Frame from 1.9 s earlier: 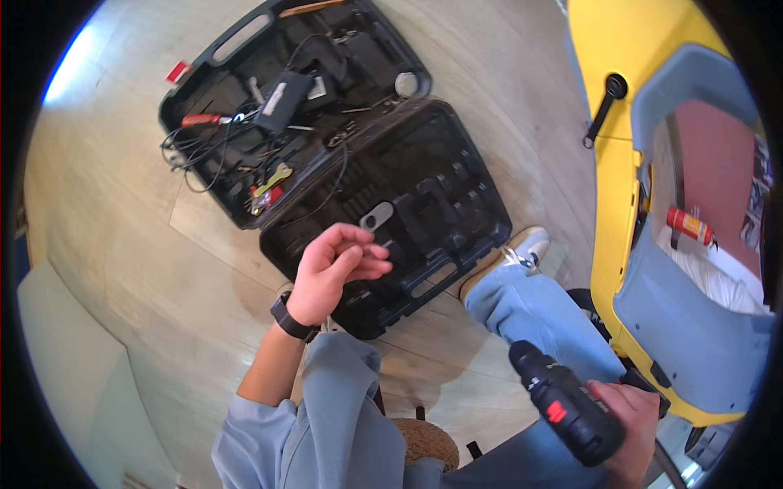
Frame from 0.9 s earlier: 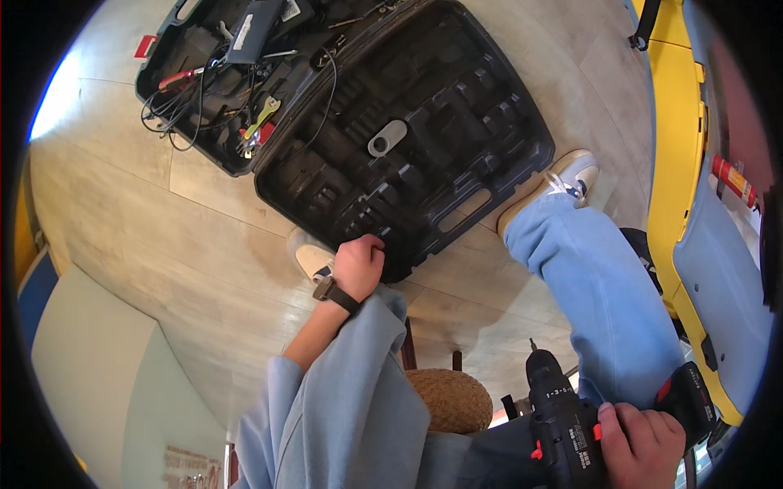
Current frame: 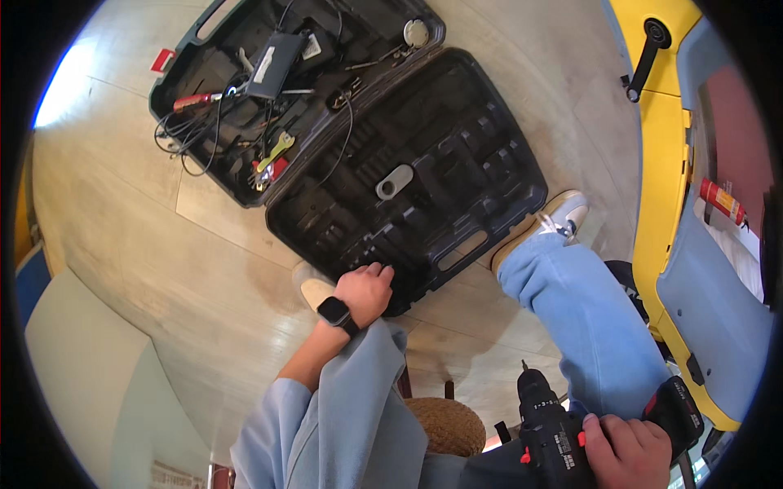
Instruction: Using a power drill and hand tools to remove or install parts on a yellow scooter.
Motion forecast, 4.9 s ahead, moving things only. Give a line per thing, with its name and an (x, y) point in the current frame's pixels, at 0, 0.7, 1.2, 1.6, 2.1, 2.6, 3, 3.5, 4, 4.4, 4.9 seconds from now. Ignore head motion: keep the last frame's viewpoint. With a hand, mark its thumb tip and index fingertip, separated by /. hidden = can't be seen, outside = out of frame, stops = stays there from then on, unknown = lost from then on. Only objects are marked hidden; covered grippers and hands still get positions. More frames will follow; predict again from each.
black cordless drill: (557, 440) (564, 433) (569, 427) (573, 423) (570, 423) (574, 425) (572, 421) (564, 427) (575, 441) (581, 471) outside
round silver-white cap: (416, 33) (416, 33) (417, 24) outside (392, 2) stops
black flanged bolt: hidden hidden hidden hidden hidden hidden (418, 55) (421, 73) (508, 128) hidden hidden
left hand: (384, 286)/(385, 279) (382, 273)/(392, 260) (397, 42)/(410, 30) (398, 7)/(390, 1) (394, 49)/(401, 46) (399, 48)/(407, 43) (414, 66)/(395, 42) (414, 98)/(417, 47) (492, 135)/(497, 84) unknown
right hand: (599, 448)/(595, 421) (606, 445)/(603, 407) (612, 443)/(606, 404) (618, 438)/(613, 402) (620, 440)/(612, 402) (614, 441)/(611, 403) (613, 443)/(611, 400) (608, 448)/(602, 409) (611, 450)/(612, 415) (592, 460)/(609, 451) outside

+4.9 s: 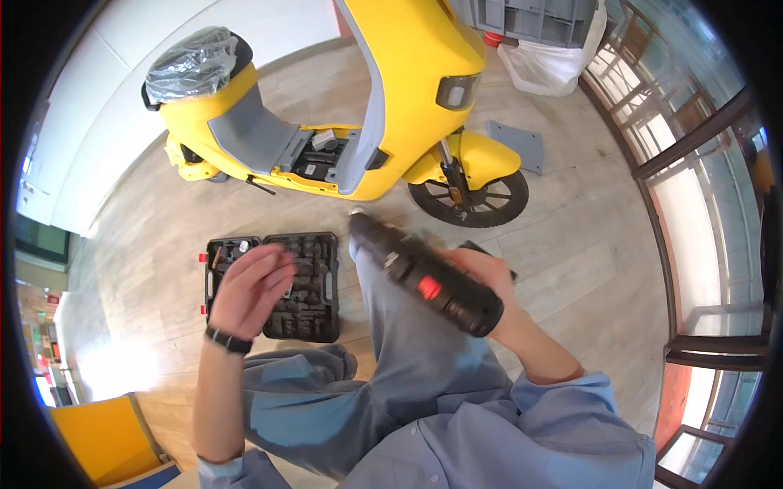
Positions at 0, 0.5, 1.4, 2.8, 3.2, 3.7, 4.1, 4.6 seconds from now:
black cordless drill: (428, 279) (493, 243) (476, 234) (465, 228) (461, 228) (459, 228) (455, 226) (460, 230)
left hand: (267, 257)/(277, 247) (410, 215)/(413, 216) (447, 179)/(450, 179) stops
right hand: (435, 300)/(431, 260) (489, 263)/(494, 259) (468, 249)/(476, 239) (459, 242)/(472, 228) (455, 244)/(467, 228) (453, 244)/(466, 225) (454, 240)/(466, 219) (457, 244)/(463, 233)

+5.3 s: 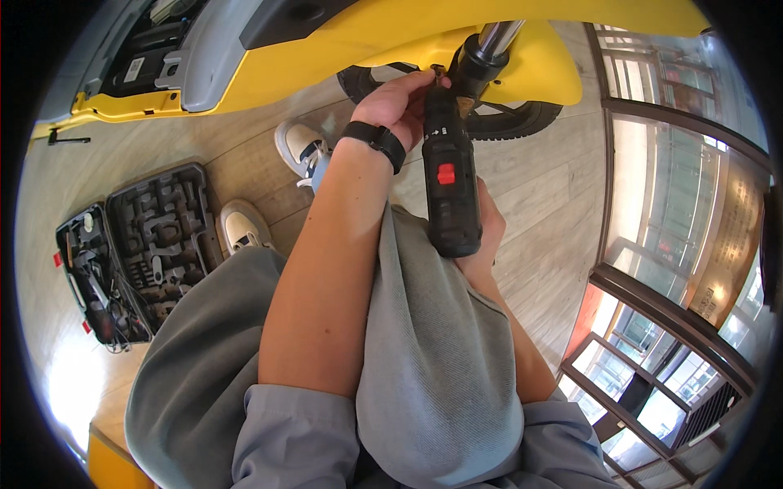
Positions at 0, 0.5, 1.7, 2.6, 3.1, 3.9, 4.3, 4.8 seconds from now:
left hand: (428, 73)/(433, 75) (436, 70)/(441, 77) (451, 97)/(453, 102) (435, 83)/(445, 96) (440, 69)/(441, 76) (432, 67)/(444, 77) stops

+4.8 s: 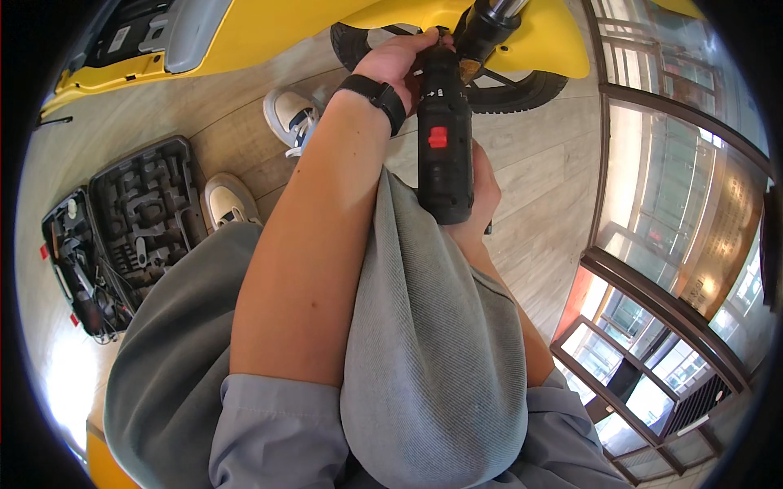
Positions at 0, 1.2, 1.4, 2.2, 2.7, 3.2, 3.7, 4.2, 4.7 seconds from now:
black cordless drill: (444, 138) (443, 136) (443, 136) (454, 142) (493, 176) (694, 375) hidden (46, 333) hidden
black flanged bolt: (442, 32) (442, 32) (441, 31) (449, 36) (326, 114) (147, 355) (126, 479) hidden hidden
left hand: (432, 30)/(445, 43) (433, 35)/(453, 48) (429, 34)/(448, 47) (439, 37)/(454, 53) (358, 78)/(368, 87) (106, 375)/(111, 335) (124, 472)/(115, 463) (121, 306)/(120, 302) (95, 239)/(96, 239)
right hand: (434, 160)/(460, 136) (433, 161)/(457, 139) (444, 158)/(457, 140) (443, 164)/(464, 142) (484, 219)/(490, 198) (661, 408)/(653, 362) unknown

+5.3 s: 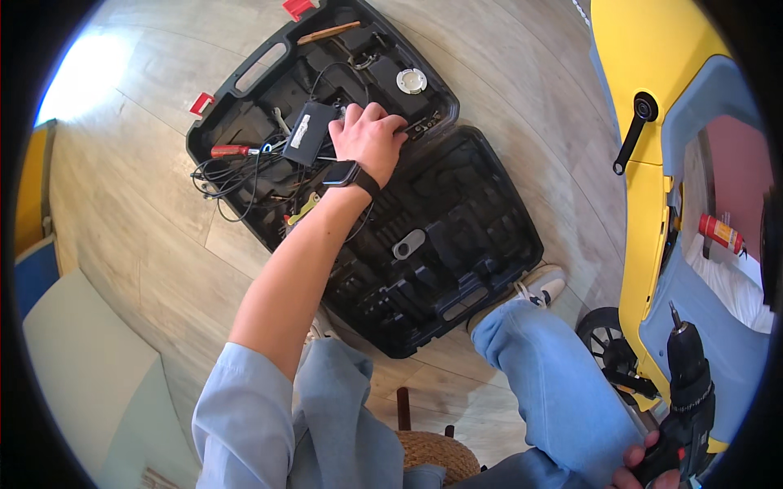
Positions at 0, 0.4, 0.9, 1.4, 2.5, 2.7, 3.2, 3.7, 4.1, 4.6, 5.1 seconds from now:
black cordless drill: (689, 403) (689, 400) (691, 392) (685, 402) hidden outside (597, 436) (588, 411) (589, 410) (592, 410) (595, 403)
small dark bolt: hidden hidden hidden (419, 101) hidden hidden hidden (637, 368) (638, 368) (639, 368) (635, 358)
left hand: (401, 135)/(400, 128) (423, 121)/(438, 119) (433, 112)/(433, 103) (409, 103)/(414, 96) unknown

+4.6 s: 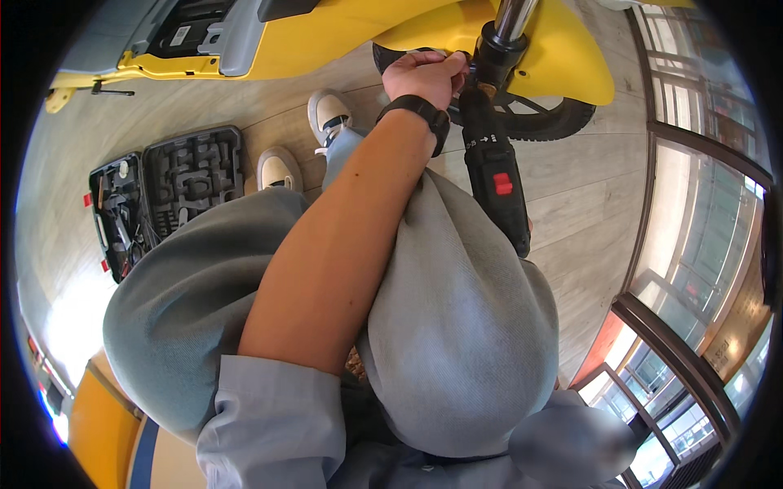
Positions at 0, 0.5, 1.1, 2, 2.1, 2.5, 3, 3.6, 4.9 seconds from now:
black cordless drill: (494, 175) (485, 162) (479, 155) (471, 150) (470, 150) (459, 149) stops
left hand: (459, 54)/(442, 57) (455, 62)/(440, 66) (453, 63)/(454, 59) (454, 57)/(449, 53) (456, 61)/(449, 54) (460, 67)/(464, 80) (477, 88)/(480, 101) stops
right hand: (472, 202)/(487, 186) (470, 186)/(483, 165) (466, 180)/(482, 156) (454, 179)/(477, 155) (453, 179)/(481, 153) (444, 171)/(474, 150) (438, 169)/(471, 154) stops

